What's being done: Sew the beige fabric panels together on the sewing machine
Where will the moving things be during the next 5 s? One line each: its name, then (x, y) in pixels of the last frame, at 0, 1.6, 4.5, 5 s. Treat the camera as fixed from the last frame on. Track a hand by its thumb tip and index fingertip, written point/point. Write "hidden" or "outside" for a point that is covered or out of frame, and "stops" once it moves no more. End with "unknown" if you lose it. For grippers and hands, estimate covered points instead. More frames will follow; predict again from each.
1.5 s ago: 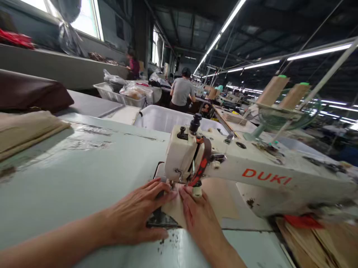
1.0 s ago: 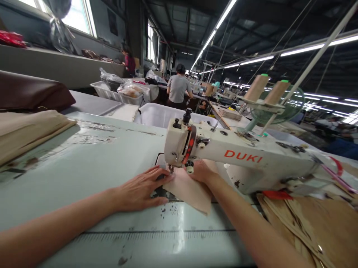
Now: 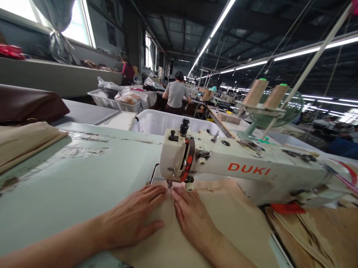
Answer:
beige fabric panel: (215, 226) (216, 227) hidden (207, 254)
left hand: (160, 224)/(171, 197) (152, 229)/(168, 200) unknown
right hand: (178, 206)/(169, 193) (181, 204)/(183, 190) (261, 222)/(252, 211) (281, 237)/(279, 239)

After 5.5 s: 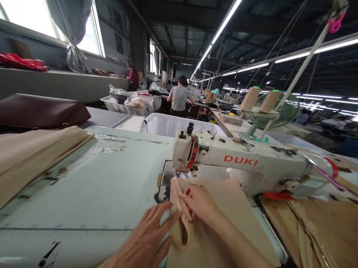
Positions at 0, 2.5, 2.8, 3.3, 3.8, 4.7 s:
beige fabric panel: (224, 216) (220, 202) (231, 229) (234, 230) (228, 215) (222, 211)
beige zipper strip: (182, 212) (178, 211) (177, 228) (179, 231) (180, 222) (180, 217)
beige fabric panel with slit: hidden hidden (110, 239) (148, 223) (150, 215) (146, 213)
right hand: (180, 194)/(183, 199) (182, 207)/(176, 196) (180, 211)/(176, 196) (183, 213)/(178, 205) (185, 216)/(174, 207) (185, 213)/(173, 203)

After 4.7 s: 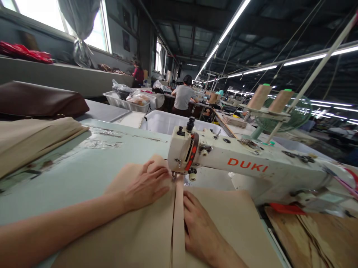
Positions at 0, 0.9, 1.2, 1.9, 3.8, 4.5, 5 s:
beige fabric panel: (224, 225) (225, 229) (224, 230) (226, 221) (227, 237) (230, 253) (230, 250)
beige zipper strip: (173, 227) (169, 233) (170, 233) (173, 225) (175, 227) (171, 243) (173, 244)
beige fabric panel with slit: (134, 220) (133, 218) (132, 218) (134, 207) (129, 240) (129, 238) (109, 252)
left hand: (168, 188)/(173, 180) (159, 214)/(174, 198) (159, 217)/(175, 200) (167, 216)/(179, 193) outside outside/(154, 261) outside
right hand: (180, 223)/(166, 211) (181, 220)/(169, 204) (181, 221)/(169, 203) (182, 199)/(173, 188) unknown

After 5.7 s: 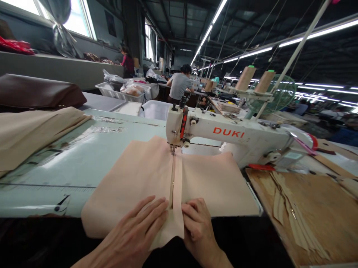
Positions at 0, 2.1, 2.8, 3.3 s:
beige fabric panel: (214, 185) (211, 163) (212, 160) (211, 156)
beige zipper strip: (172, 182) (173, 165) (174, 159) (173, 156)
beige fabric panel with slit: (137, 190) (145, 161) (146, 162) (146, 159)
left hand: (143, 229)/(171, 216) (163, 183)/(174, 181) (160, 199)/(175, 168) (163, 193)/(177, 168)
right hand: (182, 219)/(179, 225) (180, 173)/(170, 165) (177, 158)/(176, 156) unknown

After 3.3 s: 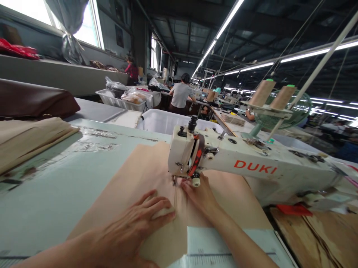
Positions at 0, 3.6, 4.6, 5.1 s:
beige fabric panel: (230, 199) (200, 267) (183, 252) (184, 228)
beige zipper strip: (176, 194) (209, 231) (211, 215) (210, 227)
beige fabric panel with slit: (137, 201) (206, 204) (204, 196) (208, 203)
left hand: outside/(181, 216) (161, 235)/(177, 223) (169, 215)/(179, 214) (170, 214)/(183, 210)

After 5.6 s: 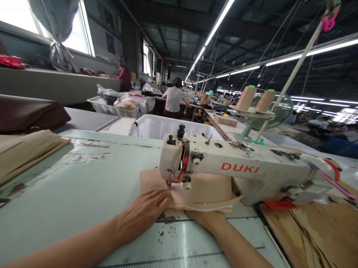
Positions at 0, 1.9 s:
beige fabric panel: (179, 214) (196, 208)
beige zipper strip: (201, 204) (188, 205)
left hand: (164, 208)/(173, 209) (160, 224)/(167, 207)
right hand: (178, 206)/(176, 198) (191, 223)/(189, 225)

